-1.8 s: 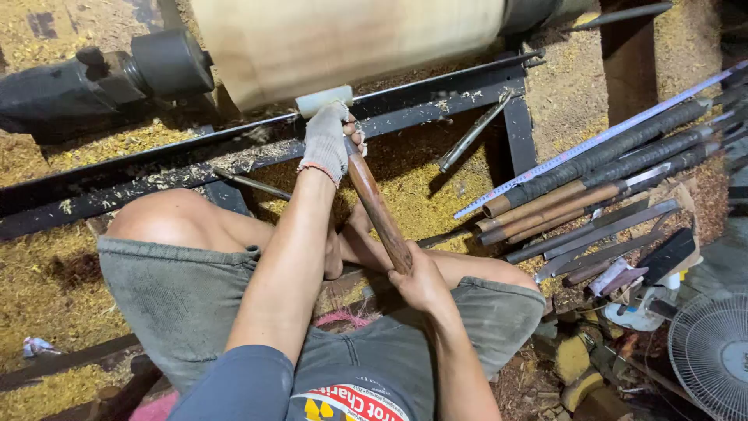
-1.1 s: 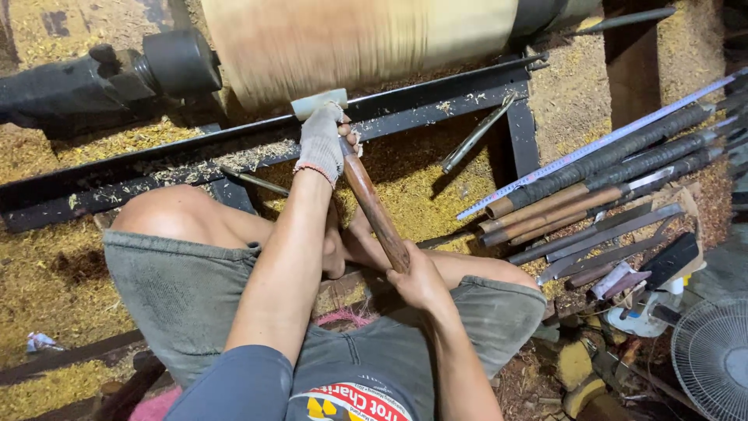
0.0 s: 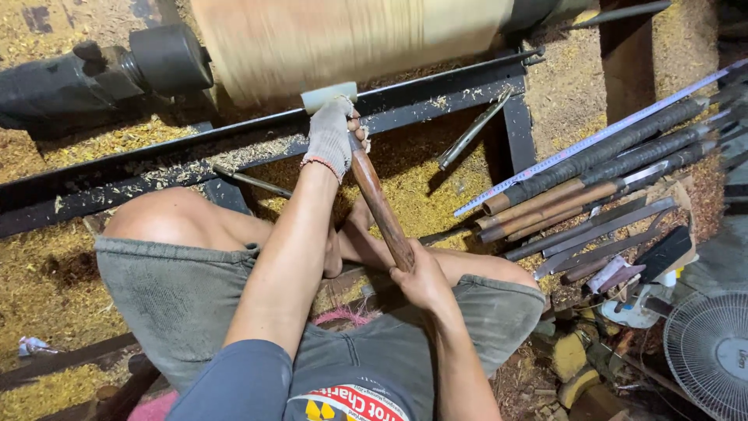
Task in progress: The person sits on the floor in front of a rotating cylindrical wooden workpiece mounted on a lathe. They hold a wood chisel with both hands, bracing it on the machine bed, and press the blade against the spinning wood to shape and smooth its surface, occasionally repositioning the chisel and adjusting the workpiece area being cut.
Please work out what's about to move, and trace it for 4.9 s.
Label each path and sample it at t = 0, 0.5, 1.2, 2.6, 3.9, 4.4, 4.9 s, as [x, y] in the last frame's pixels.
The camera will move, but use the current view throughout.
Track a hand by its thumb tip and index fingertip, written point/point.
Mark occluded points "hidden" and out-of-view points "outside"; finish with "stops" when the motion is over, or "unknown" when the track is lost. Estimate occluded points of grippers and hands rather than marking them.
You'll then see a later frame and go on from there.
wide-bladed chisel with wooden handle: [366, 177] [360, 179] [353, 179] [346, 183] [351, 180] [345, 180] [344, 182]
left hand: [351, 106]/[352, 111] [343, 110]/[342, 113] [334, 109]/[334, 115] [322, 114]/[323, 117] [329, 110]/[329, 116] [317, 110]/[318, 116] [315, 112]/[317, 117]

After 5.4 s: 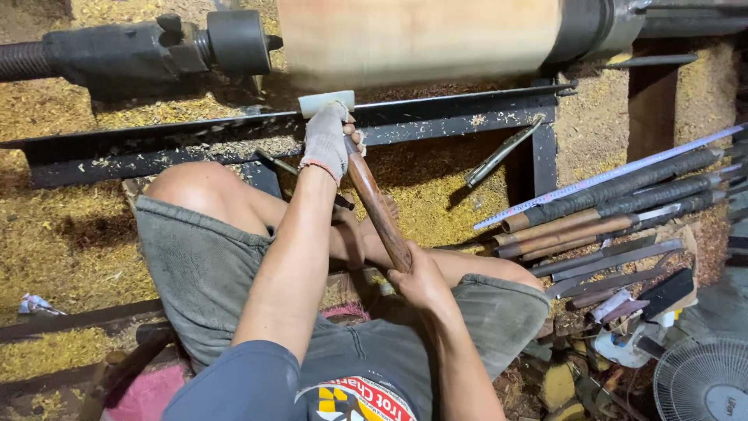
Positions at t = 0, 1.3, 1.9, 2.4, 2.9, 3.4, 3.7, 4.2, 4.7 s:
wide-bladed chisel with wooden handle: [363, 181] [352, 182] [350, 182] [347, 182] [348, 182] [356, 181] [362, 181] [371, 182] [368, 183]
left hand: [345, 110]/[347, 116] [332, 113]/[333, 118] [328, 113]/[329, 118] [325, 115]/[324, 118] [327, 113]/[327, 117] [338, 112]/[336, 117] [346, 113]/[346, 115] [355, 111]/[355, 116] [349, 113]/[348, 117]

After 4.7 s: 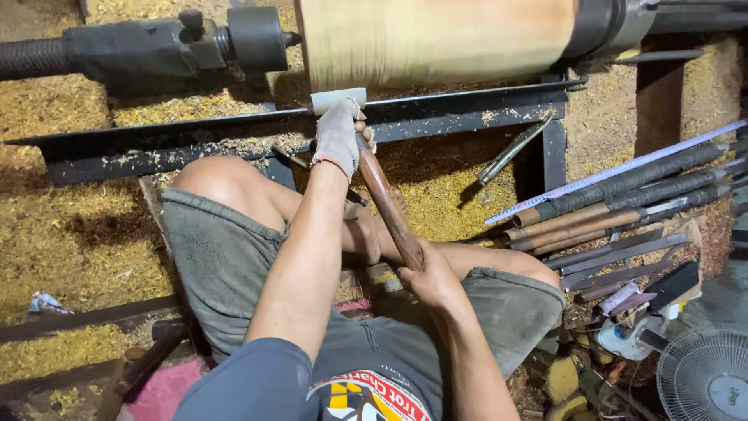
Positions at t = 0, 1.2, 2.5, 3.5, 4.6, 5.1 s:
wide-bladed chisel with wooden handle: [375, 179] [363, 185] [368, 178] [374, 172] [384, 166] [388, 164]
left hand: [357, 108]/[357, 113] [338, 114]/[338, 118] [355, 110]/[355, 114] [364, 105]/[364, 108] [379, 99]/[378, 103] [384, 95]/[385, 100]

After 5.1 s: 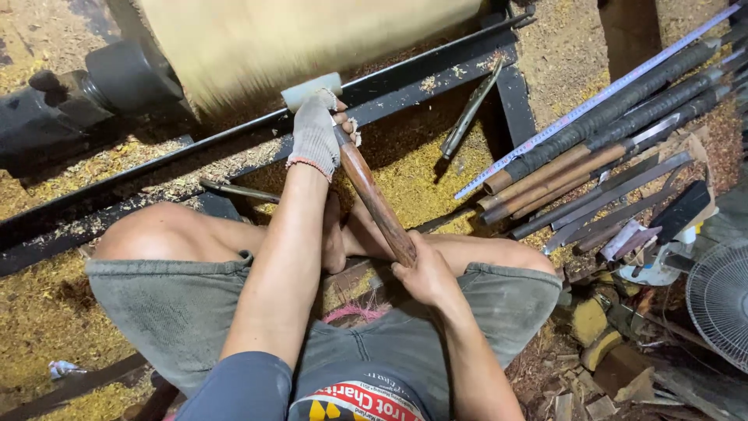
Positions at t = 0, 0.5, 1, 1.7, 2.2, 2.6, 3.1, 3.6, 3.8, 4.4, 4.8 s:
wide-bladed chisel with wooden handle: [358, 172] [365, 168] [371, 167] [369, 167] [366, 170] [367, 168] [370, 165] [380, 162] [382, 161] [386, 163] [380, 164]
left hand: [333, 100]/[337, 105] [345, 96]/[345, 101] [349, 90]/[352, 98] [350, 92]/[352, 98] [347, 98]/[348, 102] [347, 96]/[348, 100] [350, 88]/[352, 97] [363, 86]/[364, 93] [366, 86]/[368, 93] [371, 88]/[371, 94] [364, 92]/[365, 98]

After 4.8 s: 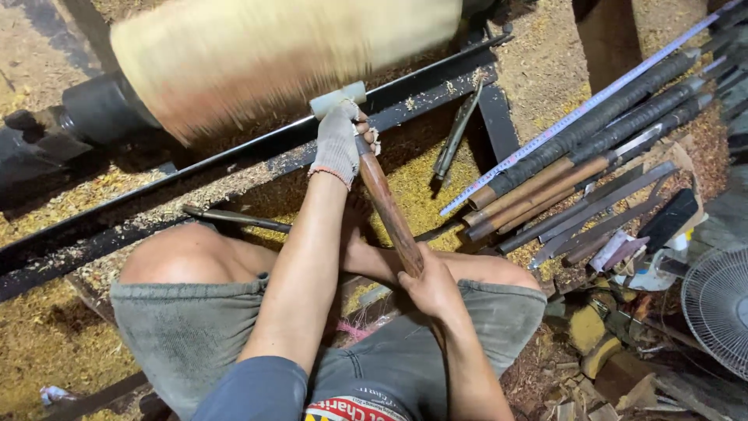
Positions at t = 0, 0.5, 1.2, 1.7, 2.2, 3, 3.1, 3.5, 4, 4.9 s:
wide-bladed chisel with wooden handle: [375, 179] [368, 180] [376, 177] [381, 174] [386, 174] [374, 178] [373, 178] [369, 180] [366, 185] [361, 191]
left hand: [357, 109]/[359, 115] [347, 109]/[350, 115] [360, 107]/[360, 114] [367, 104]/[367, 110] [377, 105]/[374, 110] [356, 108]/[356, 114] [354, 107]/[356, 116] [347, 107]/[350, 117] [338, 110]/[344, 121] [333, 123]/[335, 128]

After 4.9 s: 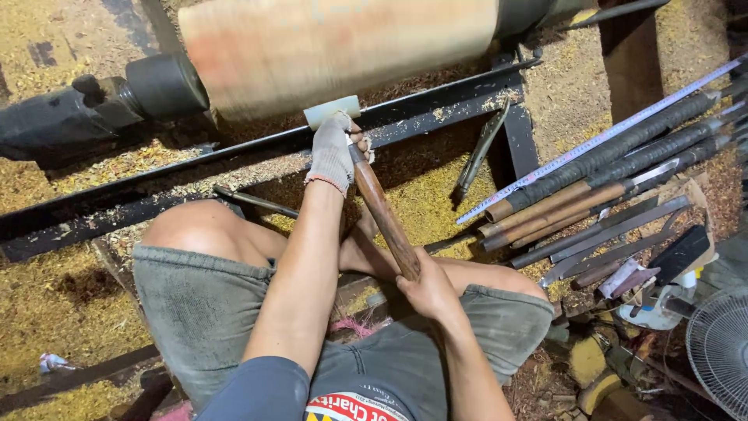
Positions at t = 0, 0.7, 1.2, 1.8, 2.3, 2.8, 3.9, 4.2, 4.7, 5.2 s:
wide-bladed chisel with wooden handle: [370, 188] [359, 191] [359, 189] [367, 187] [373, 184] [374, 179] [379, 175] [381, 174] [391, 170] [401, 166]
left hand: [350, 120]/[352, 126] [335, 123]/[337, 130] [335, 120]/[336, 128] [346, 119]/[347, 126] [355, 115]/[355, 122] [356, 110]/[359, 116] [365, 104]/[366, 112] [370, 104]/[369, 110] [383, 97]/[384, 105] [395, 94]/[396, 102]
right hand: [399, 278]/[406, 252] [393, 279]/[398, 255] [394, 278]/[399, 256] [397, 278]/[405, 254] [400, 276]/[408, 250] [399, 273]/[409, 251] [399, 271]/[412, 247] [401, 269]/[414, 246] [405, 268]/[416, 244] [412, 266]/[422, 245]

